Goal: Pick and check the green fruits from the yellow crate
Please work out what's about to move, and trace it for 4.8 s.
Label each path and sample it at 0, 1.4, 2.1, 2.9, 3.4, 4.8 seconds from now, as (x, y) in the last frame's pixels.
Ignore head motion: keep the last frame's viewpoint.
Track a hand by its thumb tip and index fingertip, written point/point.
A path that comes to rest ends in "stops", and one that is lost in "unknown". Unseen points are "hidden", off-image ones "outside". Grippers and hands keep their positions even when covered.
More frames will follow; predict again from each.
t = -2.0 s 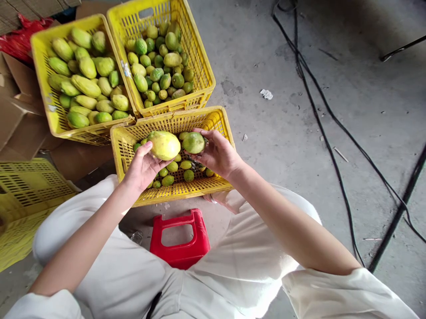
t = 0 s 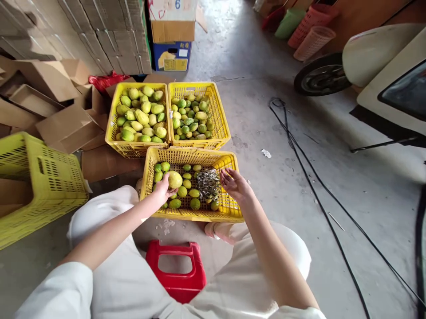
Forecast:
large yellow-green fruit: (174, 180) (151, 120) stops
large yellow fruit: hidden (161, 194) (157, 197) (154, 199) (157, 195) (192, 168)
small green fruit: hidden (182, 177) (184, 179) (187, 181) (208, 183) (213, 169)
left hand: (170, 171)/(168, 171) (164, 183)/(160, 183) (163, 206)/(168, 194) (159, 202)/(163, 197) (163, 202)/(163, 197) (191, 163)/(192, 161)
right hand: (223, 170)/(230, 170) (208, 187)/(209, 190) (180, 182)/(175, 180) (186, 186)/(182, 178) (203, 190)/(203, 180) (216, 165)/(211, 162)

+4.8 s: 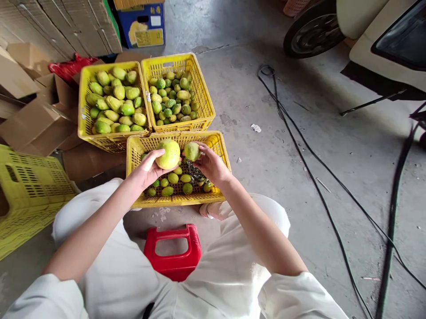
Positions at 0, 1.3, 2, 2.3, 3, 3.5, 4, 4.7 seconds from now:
large yellow fruit: (168, 154) (167, 152) (178, 156) (172, 155) (176, 156) (176, 156) (179, 158) (180, 157)
small green fruit: (191, 152) (203, 160) (202, 157) (200, 156) stops
left hand: (166, 149)/(170, 147) (170, 147)/(169, 145) (172, 149)/(171, 148) (175, 148)/(173, 144) (174, 149)/(173, 149) (177, 150)/(173, 149) (178, 153)/(176, 153) (181, 156)/(175, 153)
right hand: (194, 147)/(191, 145) (201, 145)/(201, 152) stops

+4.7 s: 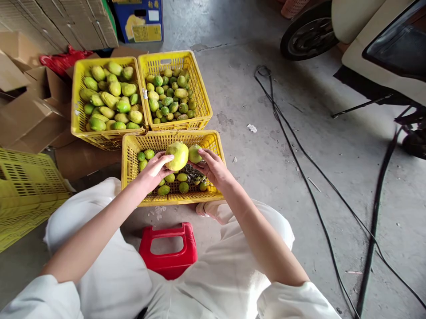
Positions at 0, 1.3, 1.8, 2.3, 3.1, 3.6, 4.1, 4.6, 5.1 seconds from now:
left hand: (177, 155)/(172, 152) (170, 146)/(167, 148) (181, 155)/(175, 147) (180, 158)/(173, 150) (182, 159)/(172, 153) (176, 154)/(172, 152) (168, 149)/(168, 146) (175, 150)/(172, 148) (171, 147)/(173, 148)

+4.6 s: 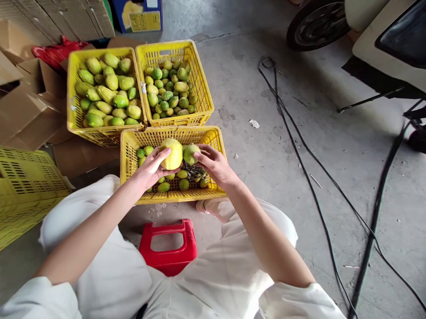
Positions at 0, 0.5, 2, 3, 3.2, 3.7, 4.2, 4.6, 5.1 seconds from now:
small green fruit: (192, 154) (193, 154) (194, 152) (197, 149) (199, 148) (197, 147) stops
left hand: (175, 147)/(171, 145) (170, 144)/(172, 145) (179, 152)/(174, 144) (175, 149)/(174, 143) (178, 154)/(173, 141) (171, 151)/(172, 149) (177, 150)/(174, 148) (166, 145)/(167, 148) (173, 147)/(172, 147)
right hand: (190, 153)/(192, 149) (194, 150)/(195, 147) (194, 149)/(197, 149) (198, 146)/(198, 141) (197, 148)/(199, 141) (200, 143)/(196, 140) (201, 145)/(199, 143) (198, 146)/(193, 143) (198, 144)/(195, 142)

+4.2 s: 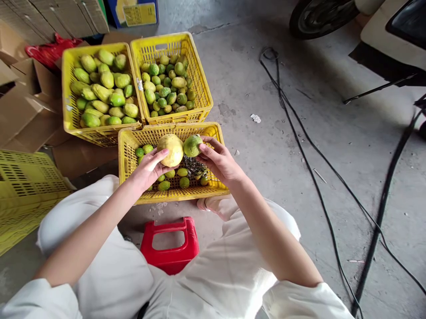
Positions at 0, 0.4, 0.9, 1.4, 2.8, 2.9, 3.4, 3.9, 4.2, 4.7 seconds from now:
left hand: (173, 149)/(171, 146) (163, 144)/(165, 147) (170, 146)/(169, 146) (164, 144)/(166, 144) (169, 145)/(168, 145) (172, 147)/(169, 147) (168, 145)/(170, 145) (161, 137)/(171, 141) (169, 144)/(174, 145) (166, 143)/(167, 142)

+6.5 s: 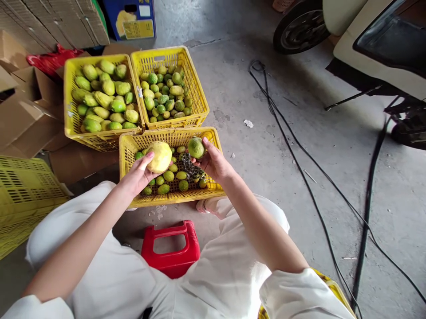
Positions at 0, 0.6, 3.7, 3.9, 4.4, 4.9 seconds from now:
large yellow fruit: (158, 157) (142, 157) (103, 114) stops
small green fruit: (196, 148) (184, 160) hidden hidden hidden hidden
left hand: (157, 150)/(157, 147) (136, 153)/(136, 155) (132, 170)/(126, 161) (145, 176)/(140, 170) (151, 184)/(157, 177) (157, 194)/(160, 190)
right hand: (195, 138)/(191, 143) (184, 157)/(186, 152) unknown

